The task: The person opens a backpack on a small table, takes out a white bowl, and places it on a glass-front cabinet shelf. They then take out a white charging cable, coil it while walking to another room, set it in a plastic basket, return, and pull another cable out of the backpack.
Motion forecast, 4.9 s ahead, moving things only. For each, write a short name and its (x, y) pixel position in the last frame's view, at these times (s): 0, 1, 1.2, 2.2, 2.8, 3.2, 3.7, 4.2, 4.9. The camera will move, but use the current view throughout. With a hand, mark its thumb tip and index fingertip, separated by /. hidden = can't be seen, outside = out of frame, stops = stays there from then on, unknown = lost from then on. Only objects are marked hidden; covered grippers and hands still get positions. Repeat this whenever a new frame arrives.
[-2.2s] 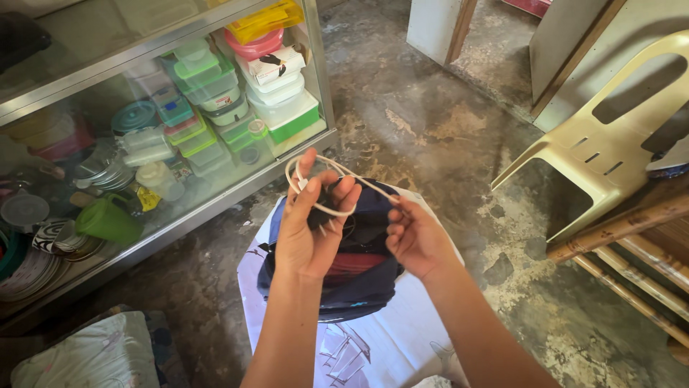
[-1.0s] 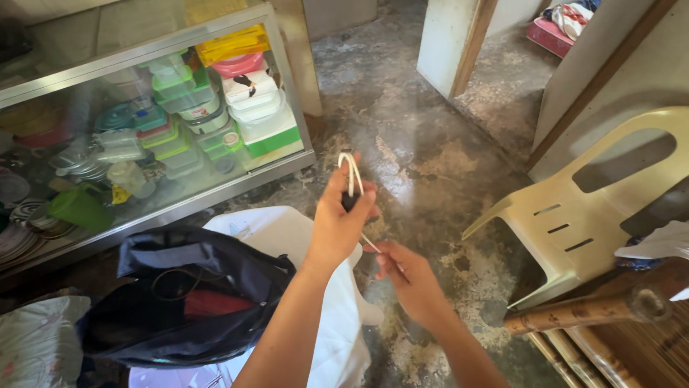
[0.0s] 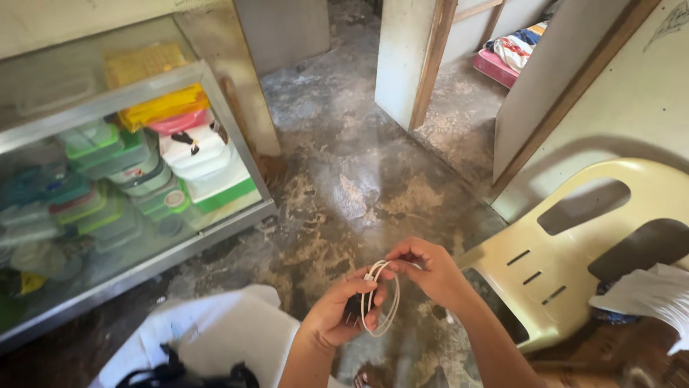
white charging cable with black adapter: (372, 297) (327, 141) (348, 123) (330, 63) (310, 33) (330, 9) outside outside outside
left hand: (372, 282)/(388, 277) (340, 130)/(328, 116) (362, 119)/(350, 106) (326, 47)/(337, 47) (305, 25)/(308, 22) (326, 4)/(325, 4) outside outside outside
right hand: (396, 266)/(393, 259) (356, 185)/(349, 186) (382, 157)/(382, 157) (340, 44)/(336, 53) (319, 27)/(314, 30) outside/(333, 0) outside outside outside

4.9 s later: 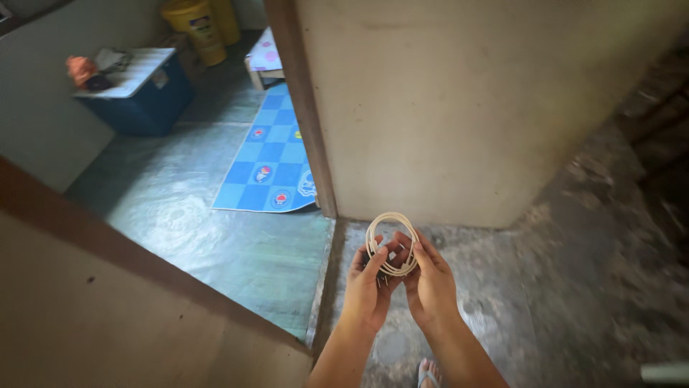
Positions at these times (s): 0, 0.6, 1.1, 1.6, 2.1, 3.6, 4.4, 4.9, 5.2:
white charging cable with black adapter: (391, 247) (402, 170) (364, 149) (300, 133) (259, 136) (104, 119) (23, 125) outside outside
left hand: (381, 250)/(379, 239) (396, 171)/(391, 166) (357, 149)/(353, 146) (290, 131)/(289, 130) (249, 135)/(247, 135) (93, 120)/(95, 122) (11, 127)/(7, 131) outside outside
right hand: (419, 245)/(408, 228) (425, 161)/(416, 160) (382, 137)/(377, 140) (317, 126)/(311, 129) (273, 127)/(268, 128) (115, 106)/(106, 108) (32, 116)/(27, 116) outside outside

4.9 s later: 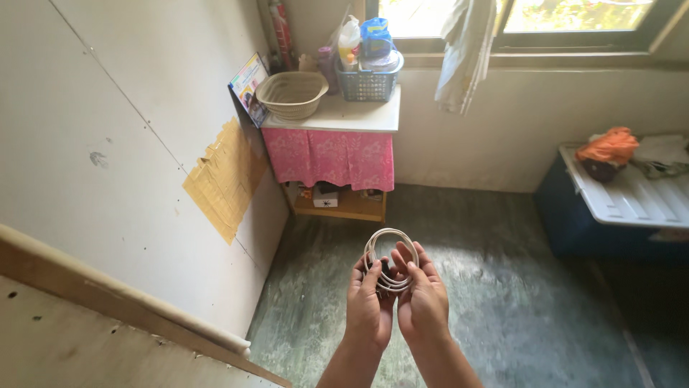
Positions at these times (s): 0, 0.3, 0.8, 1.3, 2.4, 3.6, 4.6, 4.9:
white charging cable with black adapter: (391, 262) (384, 229) (346, 162) (312, 131) (303, 97) (303, 123) (298, 103) (298, 103)
left hand: (375, 266)/(372, 254) (379, 239)/(368, 220) (339, 162)/(332, 153) (303, 128)/(299, 122) (294, 92)/(291, 90) (288, 121)/(291, 122) (286, 89)/(284, 88) (278, 86)/(272, 84)
right hand: (414, 264)/(413, 245) (405, 230)/(405, 212) (368, 158)/(364, 149) (330, 125)/(328, 119) (318, 93)/(314, 91) (307, 104)/(305, 105) (304, 94)/(303, 95) (293, 84)/(292, 81)

